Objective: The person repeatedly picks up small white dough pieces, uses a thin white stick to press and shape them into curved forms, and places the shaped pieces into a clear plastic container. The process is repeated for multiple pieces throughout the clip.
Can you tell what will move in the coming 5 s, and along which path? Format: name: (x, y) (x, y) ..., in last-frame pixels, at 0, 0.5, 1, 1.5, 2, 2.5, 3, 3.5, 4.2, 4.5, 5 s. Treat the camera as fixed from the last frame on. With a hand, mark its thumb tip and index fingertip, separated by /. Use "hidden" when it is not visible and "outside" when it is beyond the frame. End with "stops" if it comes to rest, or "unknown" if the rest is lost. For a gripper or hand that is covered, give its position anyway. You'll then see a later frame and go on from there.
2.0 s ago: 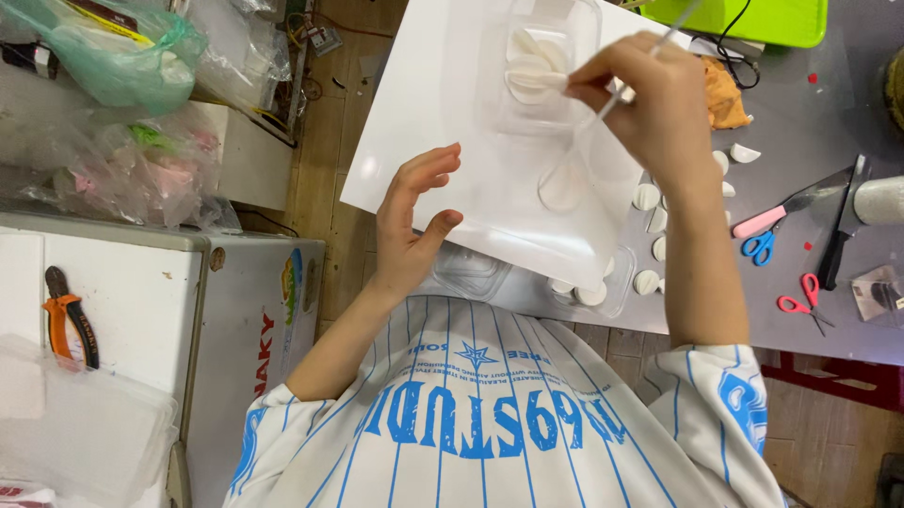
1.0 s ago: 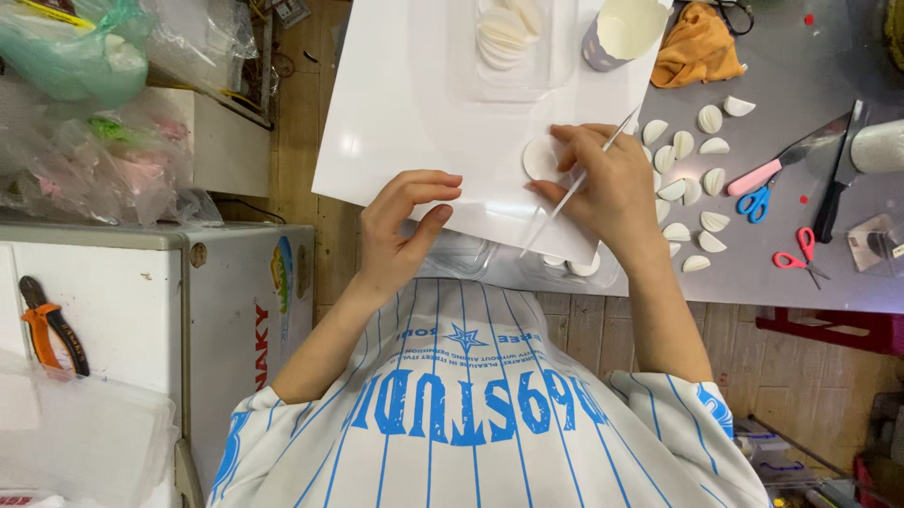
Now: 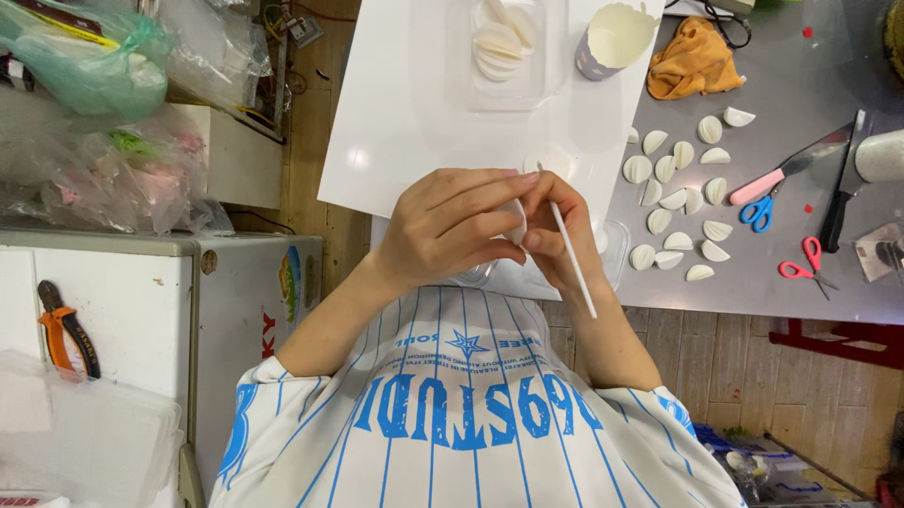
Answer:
thin white stick: (568, 243) (563, 245) (566, 248) (540, 262) (531, 255) (519, 243) (522, 242) (529, 243) (605, 266) (597, 269) (589, 268)
round white dough piece: (514, 220) (506, 223) (507, 229) (499, 210) (484, 212) (467, 202) (472, 204) (476, 207) (508, 91) hidden hidden
left hand: (528, 255)/(513, 223) (506, 241)/(491, 230) (510, 238)/(493, 234) (482, 215)/(464, 186) (481, 219)/(480, 177) (464, 193)/(461, 179) (465, 201)/(449, 193) (476, 208)/(451, 198) (493, 91)/(491, 80) (495, 98)/(487, 91) (499, 48)/(494, 50)
right hand: (529, 235)/(532, 210) (525, 241)/(518, 215) (529, 242)/(517, 215) (496, 231)/(498, 208) (484, 229)/(493, 224) (481, 211)/(490, 202) (483, 206)/(491, 199) (492, 207)/(502, 203) (584, 214)/(576, 199) (576, 223)/(571, 209) (567, 224)/(566, 211)

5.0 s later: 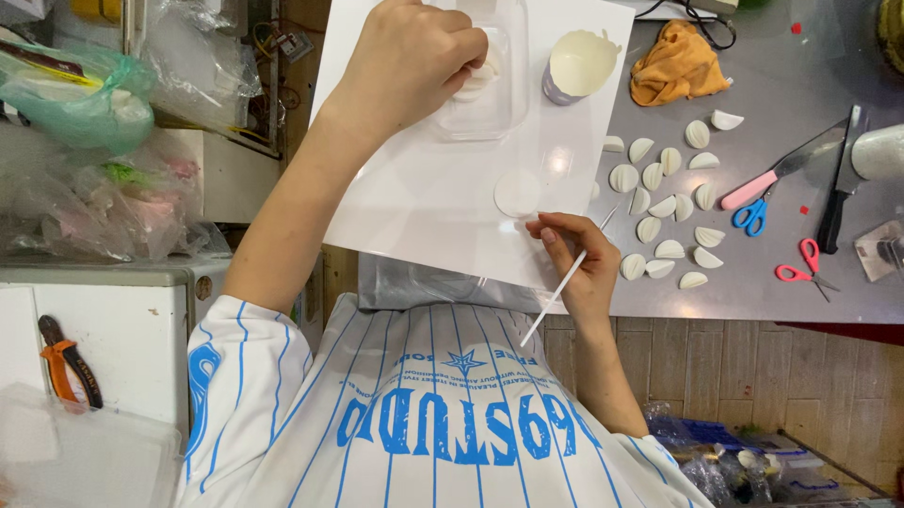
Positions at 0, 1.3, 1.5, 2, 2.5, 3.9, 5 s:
thin white stick: (569, 275) (841, 463) (610, 247) (550, 219) (536, 255) (387, 309) (453, 291)
round white dough piece: (518, 193) (518, 193) (518, 193) (526, 198) (493, 218) (317, 258) (401, 240)
left hand: (461, 59)/(456, 62) (457, 77)/(458, 70) (477, 107)/(469, 74) (450, 240)/(444, 211) (473, 216)/(463, 213) (337, 279)/(320, 260) (400, 238)/(392, 215)
right hand: (545, 232)/(543, 217) outside (563, 237)/(587, 200) (520, 225)/(549, 194) (499, 244)/(537, 222) (360, 285)/(376, 250) (420, 243)/(424, 245)

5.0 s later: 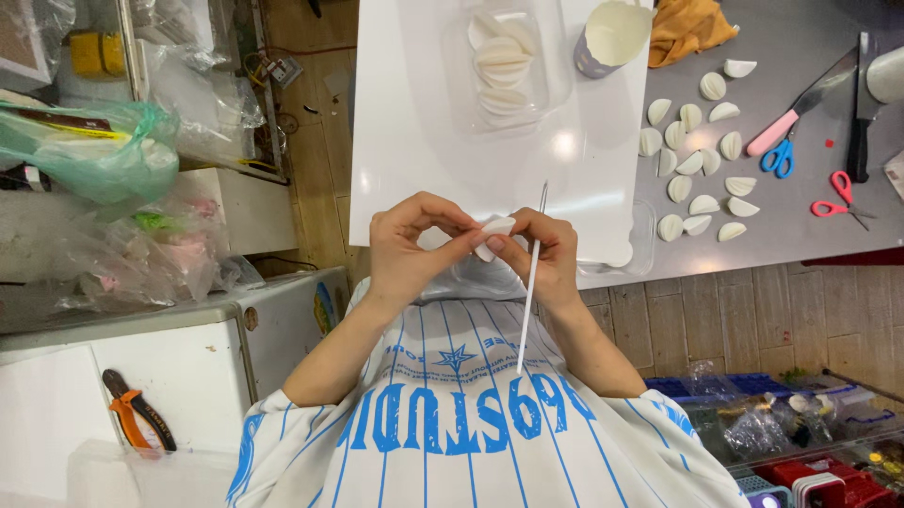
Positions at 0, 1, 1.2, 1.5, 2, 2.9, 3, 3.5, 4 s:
thin white stick: (533, 278) (500, 270) (500, 264) (507, 269) (521, 259) (578, 81) (565, 79) (601, 62) (579, 69)
round white dough piece: (493, 234) (461, 233) (468, 232) (463, 223) (475, 215) (532, 65) (521, 72) (540, 67) (522, 70)
left hand: (480, 235)/(469, 214) (470, 236)/(456, 222) (460, 227)/(449, 232) (466, 227)/(448, 219) (472, 221)/(456, 209) (466, 213)/(467, 197) (466, 215)/(469, 200) (468, 219)/(474, 213) (468, 222)/(475, 216)
right hand: (492, 238)/(495, 239) (475, 237)/(477, 226) (473, 237)/(474, 224) (475, 233)/(480, 228) (491, 223)/(495, 218) (542, 67)/(552, 55) (527, 72)/(537, 58) (553, 68)/(564, 51) (543, 70)/(548, 58)

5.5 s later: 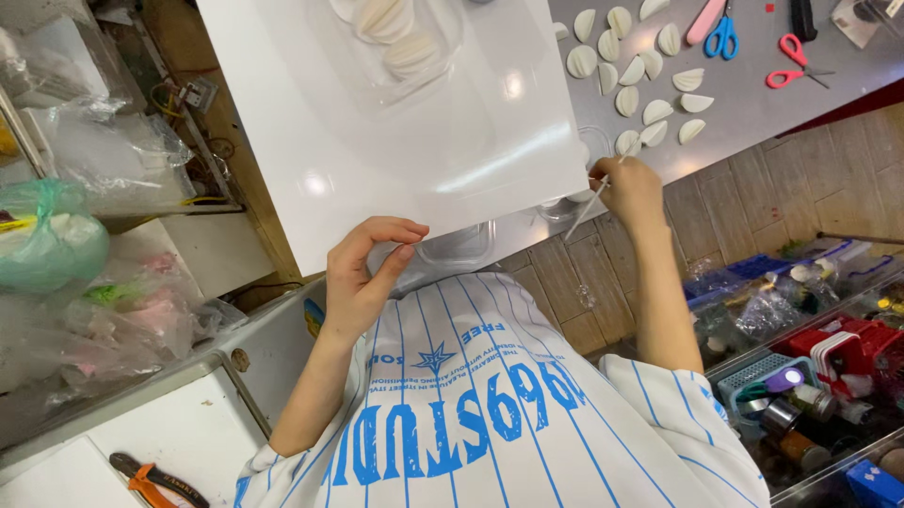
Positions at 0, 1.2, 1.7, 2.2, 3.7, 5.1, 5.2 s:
thin white stick: (593, 199) (604, 137) (607, 122) (610, 144) (581, 194) (576, 192) (571, 193)
stack of white dough discs: hidden hidden hidden hidden (323, 146) (300, 131) (300, 131)
stack of white dough discs: hidden hidden hidden hidden (576, 173) (559, 203) (555, 204)
left hand: (410, 246)/(415, 239) (435, 264)/(441, 251) (437, 262)/(443, 253) (430, 262)/(437, 251) (342, 157)/(320, 92) (383, 225)/(366, 192) (382, 225)/(366, 191)
right hand: (590, 180)/(595, 172) (570, 140)/(581, 139) (565, 132)/(575, 133) (593, 125)/(609, 127) (576, 188)/(582, 148) (557, 203)/(561, 159) (551, 208)/(554, 165)

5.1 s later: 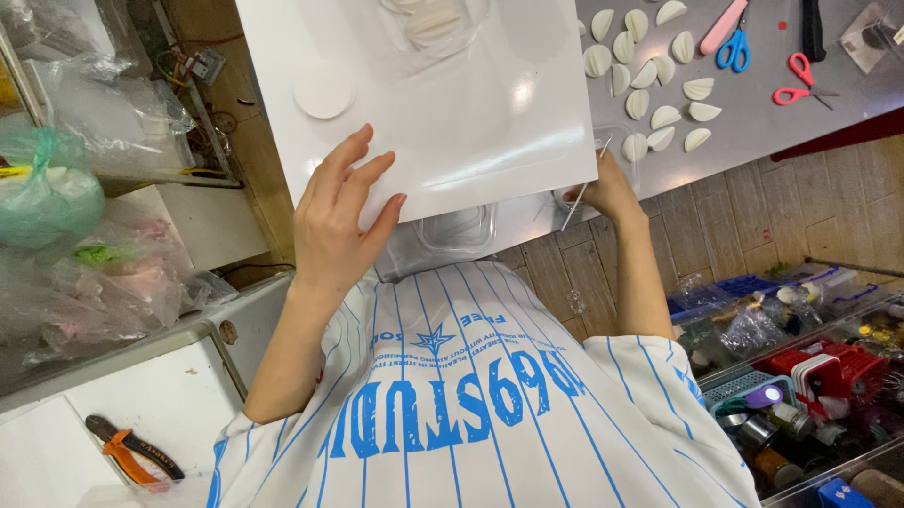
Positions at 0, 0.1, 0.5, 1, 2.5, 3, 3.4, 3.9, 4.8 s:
thin white stick: (585, 186) (580, 187) (568, 207) (472, 160) (510, 164) (516, 167) (516, 165) (525, 146) (554, 144)
stack of white dough discs: (325, 92) (325, 92) (325, 92) (325, 92) (325, 92) (325, 92) (325, 92) (325, 92) (344, 62)
stack of white dough discs: (568, 196) (563, 197) (563, 199) (439, 121) hidden outside outside outside outside
left hand: (401, 195)/(388, 158) (399, 194)/(388, 157) (400, 196)/(388, 158) (457, 206)/(448, 114) (451, 244)/(447, 172) (314, 9)/outside (369, 12)/outside outside (351, 106)/outside
right hand: (565, 196)/(573, 153) (559, 200)/(565, 159) (560, 192)/(573, 166) (434, 174)/(461, 46) (473, 134)/(476, 83) (478, 137)/(477, 93) (482, 136)/(479, 91) (483, 132)/(476, 88) (511, 136)/(508, 102)

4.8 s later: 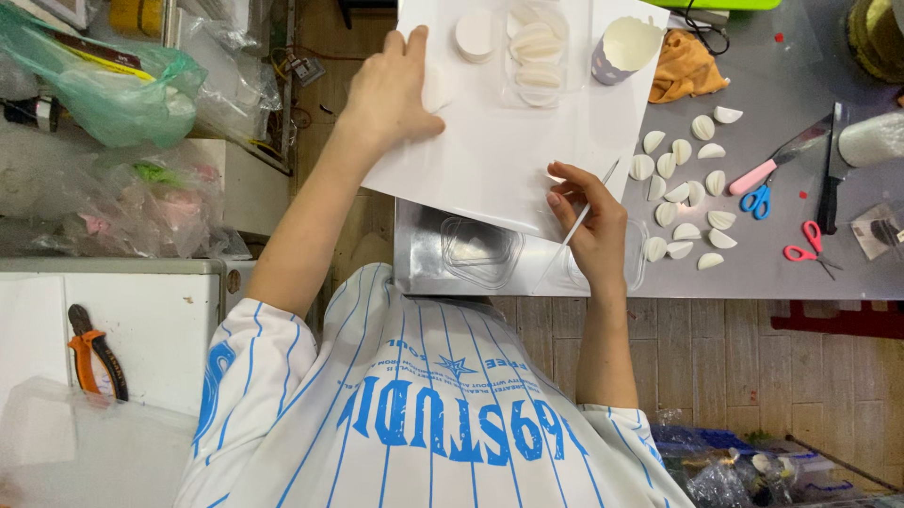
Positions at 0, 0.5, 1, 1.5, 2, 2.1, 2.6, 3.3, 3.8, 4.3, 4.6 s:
thin white stick: (583, 214) (572, 268) (404, 345) (303, 436) (429, 334) (485, 304) (605, 300) (581, 264) (564, 242) (552, 197) (552, 196)
stack of white dough discs: (435, 90) (463, 83) hidden hidden hidden hidden hidden (468, 92) (444, 115) stops
left hand: (425, 127)/(412, 28) (443, 128)/(398, 35) (300, 433)/(273, 405) (283, 473)/(254, 448) (304, 372)/(284, 344) (316, 343)/(298, 312) (442, 263)/(443, 241) (476, 112)/(452, 47) (452, 148)/(447, 70) (439, 148)/(446, 82) (437, 149)/(448, 83)
right hand: (549, 195)/(556, 168) (552, 214)/(562, 184) (369, 325)/(377, 317) (263, 439)/(243, 417) (421, 338)/(389, 320) (474, 309)/(444, 282) (577, 268)/(575, 253) (544, 245)/(558, 219) (538, 208)/(554, 190) (521, 178)/(535, 160) (521, 179)/(532, 162)

